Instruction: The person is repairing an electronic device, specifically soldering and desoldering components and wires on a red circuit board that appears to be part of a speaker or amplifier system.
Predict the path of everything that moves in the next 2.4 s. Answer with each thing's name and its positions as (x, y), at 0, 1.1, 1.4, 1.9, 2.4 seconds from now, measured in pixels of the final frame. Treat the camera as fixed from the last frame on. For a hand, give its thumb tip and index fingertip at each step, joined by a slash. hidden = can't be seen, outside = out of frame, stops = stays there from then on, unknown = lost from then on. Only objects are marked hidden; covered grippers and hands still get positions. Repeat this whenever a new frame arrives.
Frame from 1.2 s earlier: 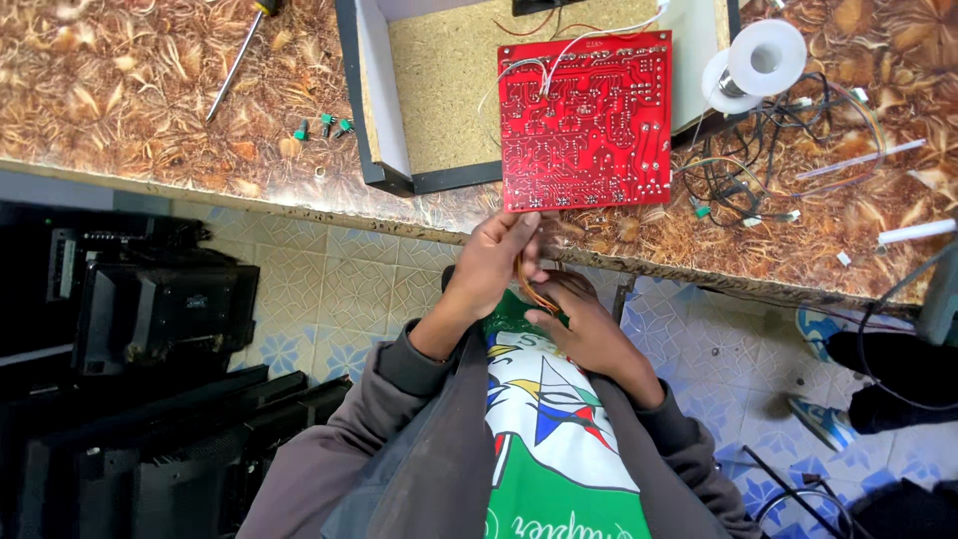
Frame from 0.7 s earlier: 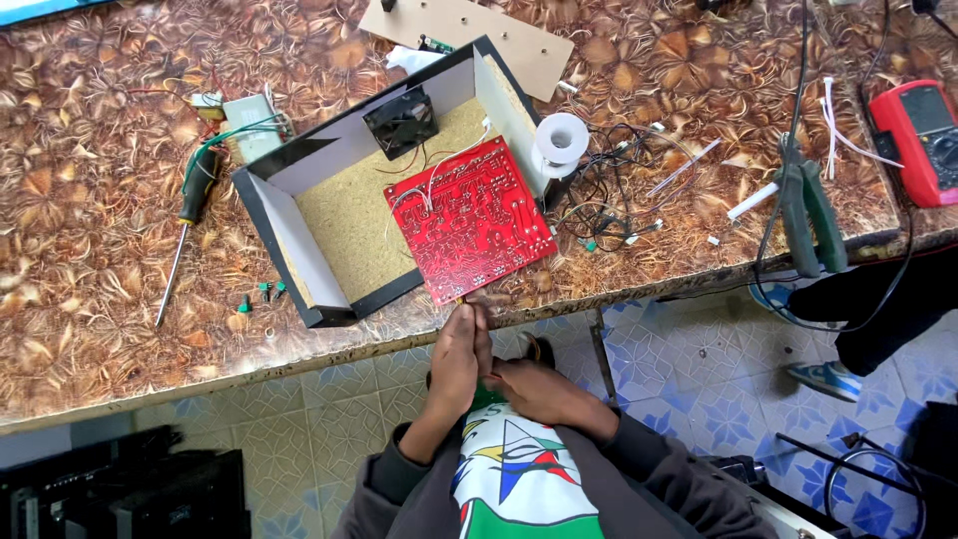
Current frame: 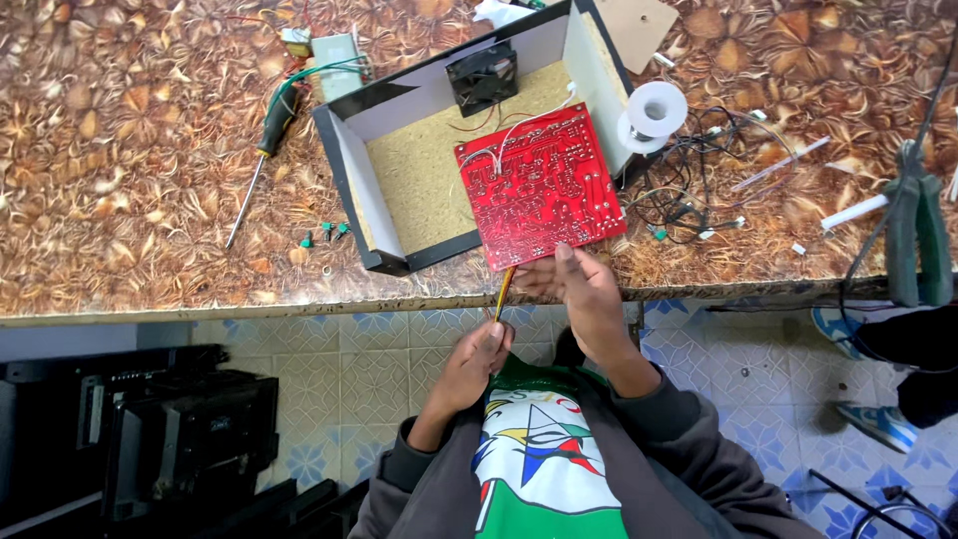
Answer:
red circuit board: (540, 186) (527, 160) stops
yellow, red and black wire bundle: (503, 293) (483, 298) (480, 300) (472, 311) (479, 313)
green-handled pliers: (916, 228) (916, 228) (926, 209) (916, 272) (518, 389)
left hand: (494, 325)/(509, 349) (462, 359)/(478, 375) (464, 364)/(479, 373) (441, 376)/(458, 394) (443, 400)/(460, 404)
right hand: (566, 246)/(537, 259) (641, 260)/(629, 230) (902, 232)/(938, 218) (943, 278)/(925, 274) (528, 406)/(537, 397)

